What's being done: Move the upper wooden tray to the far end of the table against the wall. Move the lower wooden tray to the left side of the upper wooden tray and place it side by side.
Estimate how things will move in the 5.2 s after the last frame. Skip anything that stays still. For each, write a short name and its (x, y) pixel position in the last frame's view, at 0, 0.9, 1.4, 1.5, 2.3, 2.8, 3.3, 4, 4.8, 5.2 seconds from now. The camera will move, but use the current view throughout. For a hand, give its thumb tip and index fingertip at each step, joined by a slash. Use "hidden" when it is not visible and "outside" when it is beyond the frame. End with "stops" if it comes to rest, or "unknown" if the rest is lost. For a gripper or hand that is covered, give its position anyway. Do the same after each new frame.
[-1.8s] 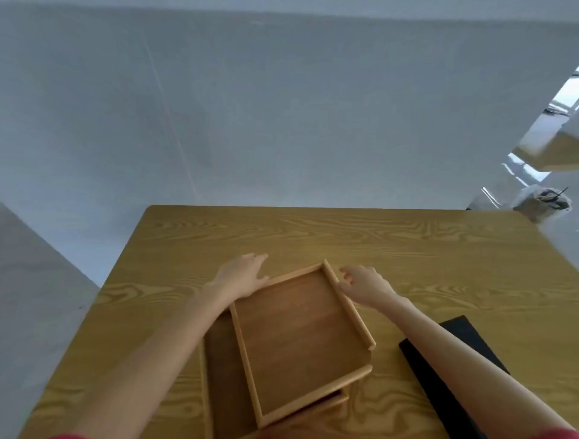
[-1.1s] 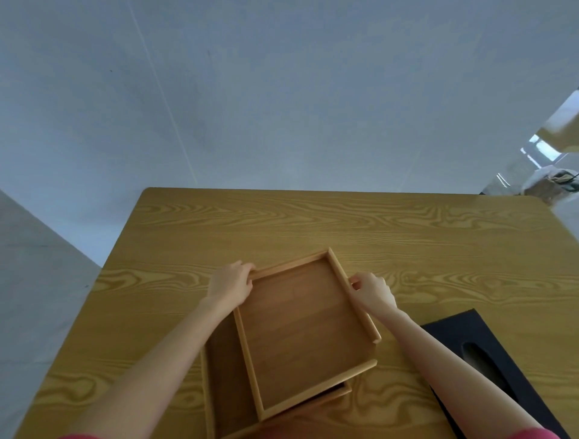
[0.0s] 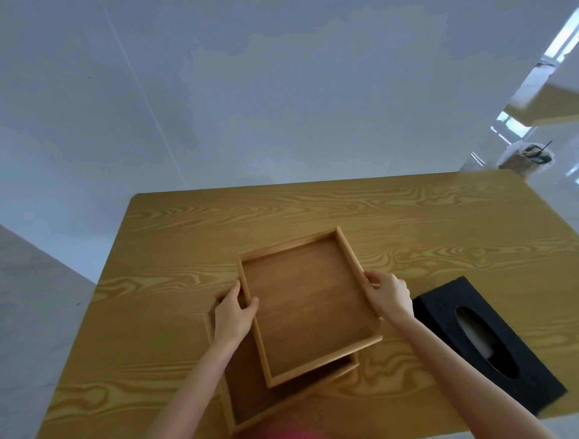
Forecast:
square wooden tray: (307, 304) (371, 231) (364, 231) (365, 231) (368, 227) (363, 205) stops
square wooden tray: (253, 373) (253, 373) (253, 373) (253, 373) (253, 373) (253, 373) (253, 373) (253, 373) (284, 338) (286, 323)
left hand: (256, 294)/(236, 277) (329, 218)/(310, 204) (326, 220)/(310, 209) (326, 218)/(311, 207) (364, 262)/(363, 249) (360, 237)/(360, 227) (357, 234)/(359, 224) (341, 248)/(337, 229) (264, 269)/(263, 256) (248, 257)/(244, 253)
right hand: (367, 278)/(362, 269) (419, 221)/(415, 217) (410, 223)/(406, 220) (410, 223)/(406, 219) (395, 256)/(382, 244) (388, 232)/(376, 223) (386, 230)/(375, 222) (368, 254)/(363, 235) (329, 280)/(320, 277) (312, 248)/(300, 243)

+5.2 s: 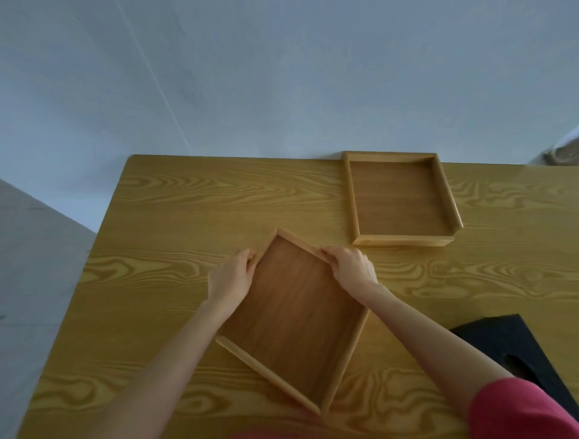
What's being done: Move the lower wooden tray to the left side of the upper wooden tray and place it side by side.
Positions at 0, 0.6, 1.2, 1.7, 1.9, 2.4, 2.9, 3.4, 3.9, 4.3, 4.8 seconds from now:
square wooden tray: (291, 317) (292, 325) (284, 312) (290, 275) (289, 276) (290, 273) (295, 238) (297, 199) stops
left hand: (256, 255)/(252, 248) (235, 297)/(232, 287) (216, 322)/(209, 305) (231, 293)/(221, 278) (237, 298)/(225, 275) (270, 328)/(278, 304) (280, 283)/(287, 268) (282, 239)/(289, 228) (284, 238)/(289, 224) (299, 254)/(294, 221) (369, 289)/(361, 253)
right hand: (333, 253)/(319, 243) (346, 344)/(366, 319) (346, 325)/(349, 306) (350, 279)/(352, 260) (336, 285)/(344, 257) (325, 348)/(312, 325) (330, 284)/(315, 267) (331, 241)/(316, 226) (325, 239)/(316, 222) (328, 261)/(330, 224) (407, 306)/(419, 264)

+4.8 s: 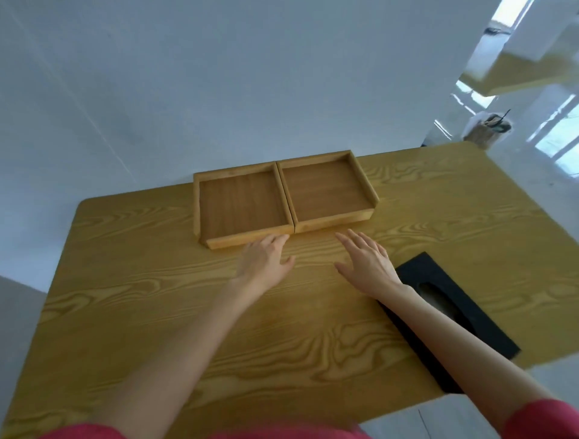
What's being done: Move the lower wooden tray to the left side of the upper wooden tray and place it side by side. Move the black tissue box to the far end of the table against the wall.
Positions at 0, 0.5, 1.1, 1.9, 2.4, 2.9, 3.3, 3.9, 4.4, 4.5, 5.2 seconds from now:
black tissue box: (446, 317) (422, 315) (407, 307) (350, 282) (348, 280) (342, 281) (299, 282) (209, 289) (172, 292) stops
left hand: (298, 251)/(289, 226) (396, 275)/(383, 250) (396, 280)/(375, 254) (338, 274)/(304, 256) (333, 275)/(307, 268) (317, 283)/(298, 280) (257, 290)/(246, 288) (125, 302)/(128, 297) (81, 305)/(82, 301) (81, 307)/(82, 303) (104, 320)/(110, 300)
right hand: (334, 260)/(337, 226) (442, 294)/(450, 263) (428, 285)/(426, 266) (375, 255)/(372, 229) (406, 279)/(408, 272) (399, 277)/(393, 272) (342, 275)/(342, 266) (218, 284)/(229, 271) (166, 283)/(183, 267) (162, 284)/(181, 267) (137, 322)/(151, 281)

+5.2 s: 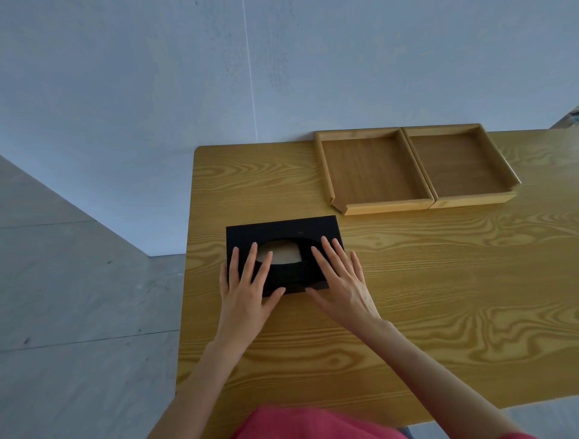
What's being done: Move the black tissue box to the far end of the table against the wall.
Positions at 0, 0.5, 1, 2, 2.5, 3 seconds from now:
black tissue box: (284, 254) (276, 237) (257, 203) (236, 147) stops
left hand: (284, 277)/(266, 257) (273, 256)/(257, 246) (254, 218)/(240, 216) (231, 163)/(221, 139) stops
right hand: (305, 283)/(314, 243) (300, 263)/(304, 228) (283, 231)/(285, 199) (254, 163)/(257, 135) (258, 168)/(258, 137) (263, 172)/(259, 134)

